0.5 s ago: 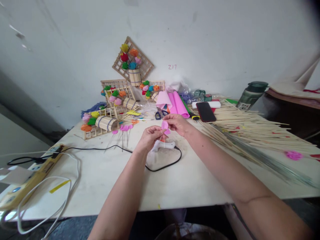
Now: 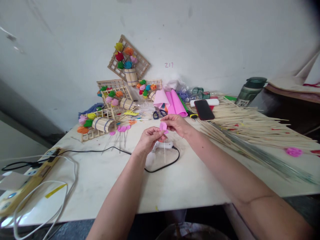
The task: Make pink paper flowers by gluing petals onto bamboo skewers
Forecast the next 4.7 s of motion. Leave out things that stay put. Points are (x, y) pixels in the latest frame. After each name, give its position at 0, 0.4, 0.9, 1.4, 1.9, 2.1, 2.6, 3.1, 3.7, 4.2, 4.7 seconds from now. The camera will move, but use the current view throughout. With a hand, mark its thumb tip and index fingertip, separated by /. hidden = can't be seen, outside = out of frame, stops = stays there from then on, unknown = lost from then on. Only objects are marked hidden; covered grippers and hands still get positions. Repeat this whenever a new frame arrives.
pink paper flower on a bamboo skewer: (163, 127) (165, 129) (150, 121) (142, 121) (142, 121) (142, 121) (142, 120) (141, 120) (132, 120) (132, 122) (143, 122)
white hot glue gun: (159, 145) (159, 145) (159, 145) (159, 145) (159, 145) (159, 145) (159, 145) (159, 145) (157, 144) (161, 128) (163, 120)
left hand: (163, 132)/(163, 133) (166, 134)/(165, 135) (153, 125)/(152, 125) (146, 124)/(145, 124) (147, 124)/(146, 123) (146, 124)/(146, 123) (145, 123)/(145, 122) (145, 124)/(144, 122) (136, 123)/(136, 123) (136, 124)/(136, 124) (145, 126)/(145, 127)
right hand: (163, 123)/(162, 121) (163, 124)/(164, 123) (158, 133)/(160, 138) (157, 134)/(160, 136) (156, 138)/(160, 140) (156, 139)/(160, 141) (156, 141)/(159, 143) (156, 142)/(157, 144) (160, 147)/(162, 139) (163, 134)/(162, 129) (163, 123)/(162, 131)

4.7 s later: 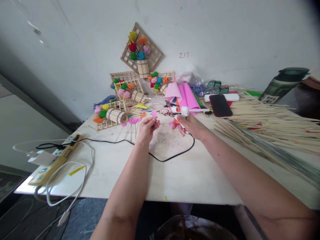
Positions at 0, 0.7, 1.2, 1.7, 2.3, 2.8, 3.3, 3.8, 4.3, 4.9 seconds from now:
right hand: (178, 115)/(175, 125) (174, 118)/(177, 128) (173, 117)/(178, 125) (174, 117)/(178, 126) (174, 116)/(178, 126) (173, 118)/(178, 127) (173, 117)/(178, 127) (172, 119)/(177, 127) (172, 119)/(177, 127) (170, 121)/(174, 126)

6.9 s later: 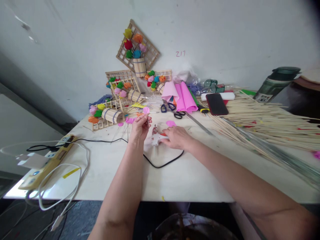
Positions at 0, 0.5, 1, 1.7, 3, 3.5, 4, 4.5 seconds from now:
pink paper flower on a bamboo skewer: (146, 111) (149, 112) (152, 114) (162, 116) (167, 117) (167, 116) (171, 118) (172, 119)
left hand: (149, 116)/(148, 115) (152, 116)/(152, 116) (154, 118)/(154, 117) (164, 120)/(164, 122) (167, 122)/(168, 123) (167, 122)/(167, 122) (171, 124)/(171, 125) (172, 125)/(172, 125)
right hand: (162, 139)/(165, 135) (176, 125)/(174, 125) unknown

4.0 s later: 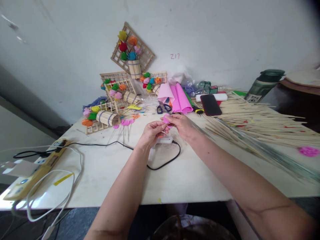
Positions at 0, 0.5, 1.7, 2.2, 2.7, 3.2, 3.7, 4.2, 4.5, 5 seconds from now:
pink paper flower on a bamboo skewer: (166, 120) (167, 120) (170, 117) (168, 118) (167, 118) (166, 116) (167, 117) (169, 118) (170, 119) (172, 117)
left hand: (166, 126)/(167, 126) (167, 126)/(168, 126) (171, 128)/(170, 129) (170, 127)/(170, 129) (168, 127)/(168, 129) (167, 126)/(167, 127) (170, 125)/(167, 126) (172, 126)/(168, 130) (173, 129)/(170, 132) (172, 128)/(169, 133)

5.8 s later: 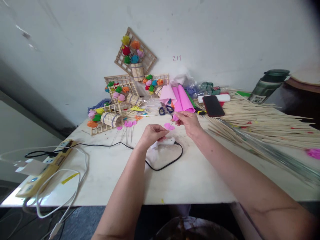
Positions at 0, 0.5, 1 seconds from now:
pink paper flower on a bamboo skewer: (175, 118) (177, 112) (178, 110)
left hand: (170, 131)/(167, 134) (138, 126)/(137, 127) (133, 132)/(130, 129)
right hand: (175, 112)/(174, 117) (180, 112)/(181, 117) (179, 114)/(180, 123)

